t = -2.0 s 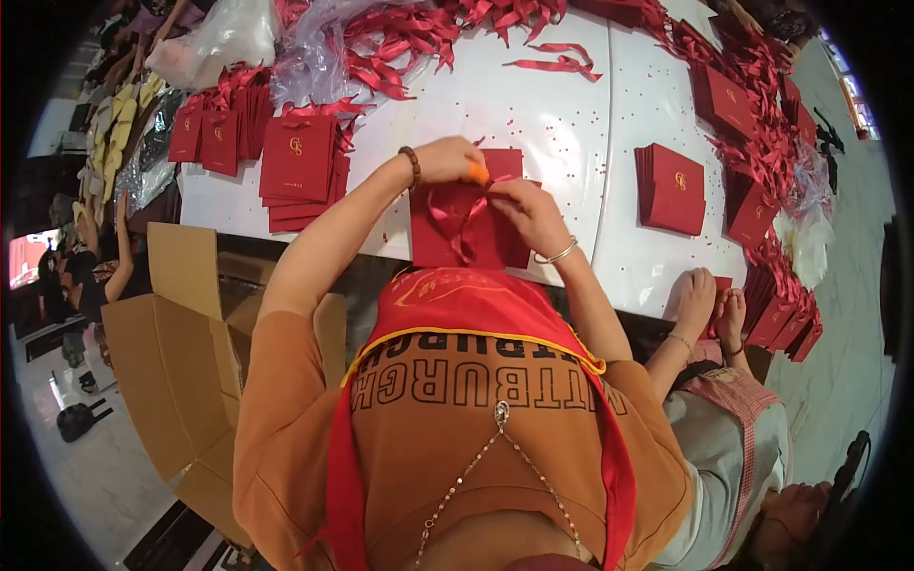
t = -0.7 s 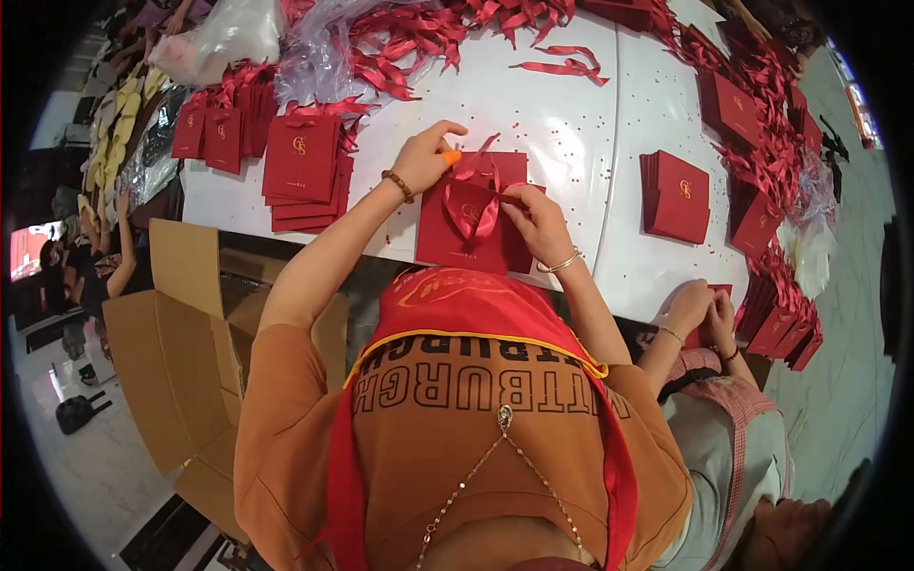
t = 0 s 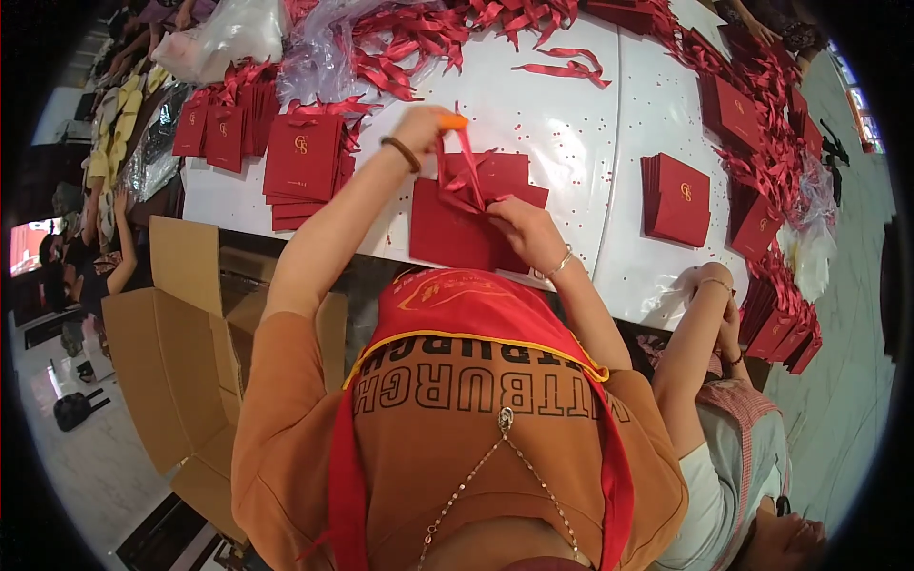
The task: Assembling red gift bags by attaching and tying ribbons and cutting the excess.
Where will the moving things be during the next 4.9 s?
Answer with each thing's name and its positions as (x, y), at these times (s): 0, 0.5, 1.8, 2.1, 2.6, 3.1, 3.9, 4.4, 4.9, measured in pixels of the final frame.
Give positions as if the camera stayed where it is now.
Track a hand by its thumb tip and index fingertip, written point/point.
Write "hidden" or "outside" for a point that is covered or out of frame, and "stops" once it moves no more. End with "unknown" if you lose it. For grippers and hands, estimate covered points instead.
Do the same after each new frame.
red gift bag with gold logo: (454, 226) (474, 209) (310, 148) (298, 142) stops
red gift bag with gold logo: hidden (487, 254) (487, 209) (486, 215) (482, 217) (476, 222) (497, 240) (495, 240) (490, 238)
red satin ribbon: (464, 171) (489, 173) (339, 101) (331, 96) hidden hidden hidden hidden hidden
red satin ribbon: hidden hidden hidden hidden (420, 105) (444, 142) (442, 169) stops
left hand: (466, 134)/(464, 138) (447, 189)/(454, 152) (284, 129)/(281, 117) (391, 96)/(399, 85) (457, 133)/(462, 126) (439, 127)/(451, 120) (482, 201)/(484, 195) stops
right hand: (495, 219)/(492, 207) (516, 216)/(523, 197) (515, 189)/(515, 177) (504, 193)/(505, 179) (484, 196)/(496, 176) (474, 214)/(482, 190) (498, 209)/(502, 192) (493, 209)/(496, 189) (491, 208)/(494, 189)

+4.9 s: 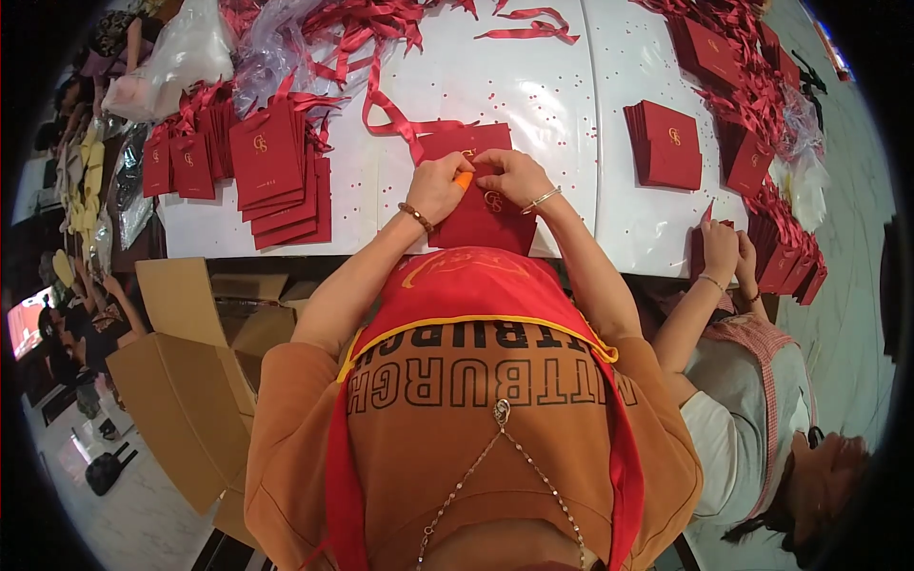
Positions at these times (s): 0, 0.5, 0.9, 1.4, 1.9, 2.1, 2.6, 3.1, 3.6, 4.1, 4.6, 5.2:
red satin ribbon: (416, 150) (421, 151) (434, 194) (439, 197) (431, 196) (432, 197) (433, 168) (443, 173) (442, 181) (443, 190) (467, 199) (478, 196)
left hand: (466, 172)/(468, 167) (469, 172)/(465, 150) (463, 176)/(459, 172) (465, 175)/(461, 177) (399, 117)/(391, 125) (420, 129)/(408, 132) (482, 162)/(482, 157) (501, 186)/(506, 178) (503, 179)/(507, 163) (508, 182)/(508, 168) (505, 176)/(497, 178) (505, 127)/(499, 140)
right hand: (479, 183)/(478, 163) (480, 182)/(476, 162) (474, 187)/(477, 170) (474, 197)/(477, 182) (479, 179)/(481, 161) (478, 180)/(481, 160) (509, 184)/(515, 161) (516, 189)/(522, 173) (515, 189)/(520, 173) (518, 192)/(519, 176) (514, 195)/(511, 181) (510, 193)/(512, 177)

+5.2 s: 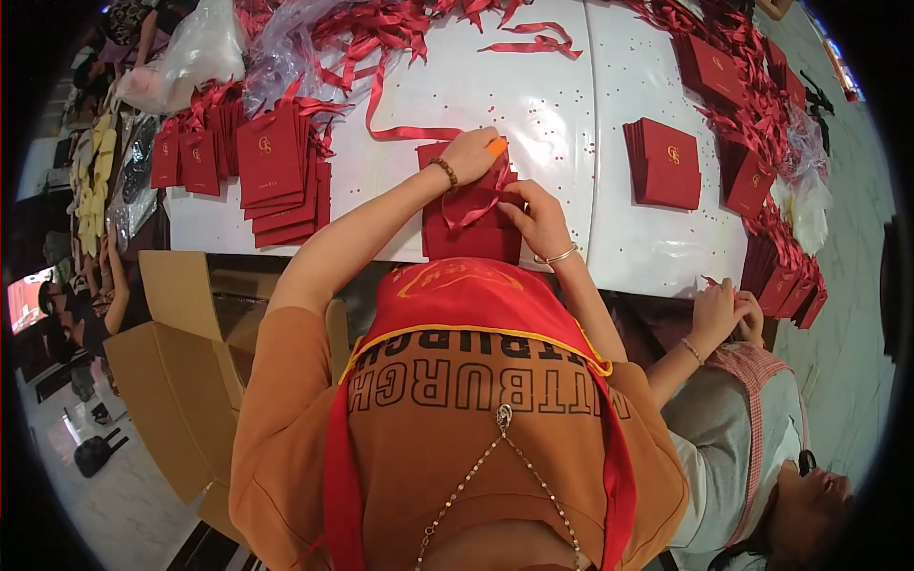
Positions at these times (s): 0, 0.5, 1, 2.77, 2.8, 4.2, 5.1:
red gift bag with gold logo: (476, 228) (463, 221) (506, 183) (494, 224) (494, 223) (479, 225) (465, 215)
red satin ribbon: (474, 208) (490, 169) (515, 118) (513, 141) (513, 140) hidden hidden
red satin ribbon: (380, 133) (380, 133) (375, 135) (395, 186) (395, 186) (445, 202) (423, 190)
left hand: (503, 141)/(497, 154) (455, 108)/(465, 109) (450, 140)/(453, 137) (476, 183)/(477, 181) (476, 182)/(476, 179) (466, 136)/(464, 141) (379, 146)/(375, 142)
right hand: (505, 207)/(507, 191) (518, 214)/(522, 204) (565, 165)/(566, 158) (494, 189)/(491, 170) (493, 190)/(490, 171) (482, 201)/(483, 190) (481, 192)/(489, 160)

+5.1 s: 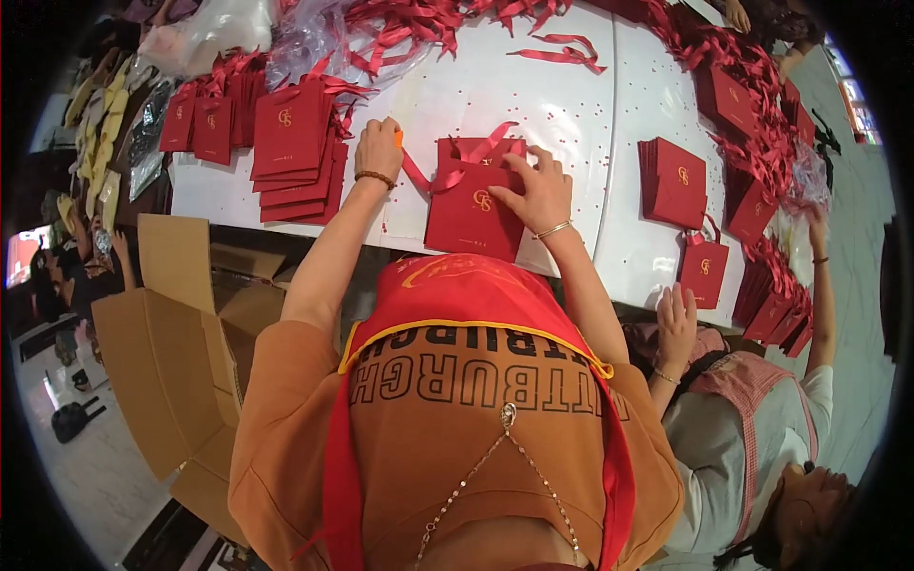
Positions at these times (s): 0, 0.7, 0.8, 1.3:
red satin ribbon: (440, 181) (481, 154) stops
left hand: (398, 134)/(394, 129) (493, 183)/(497, 177) (490, 182)/(494, 176) (500, 190)/(502, 188)
right hand: (496, 190)/(508, 160) (511, 203)/(512, 176) (512, 203)/(517, 177) (513, 201)/(522, 184)

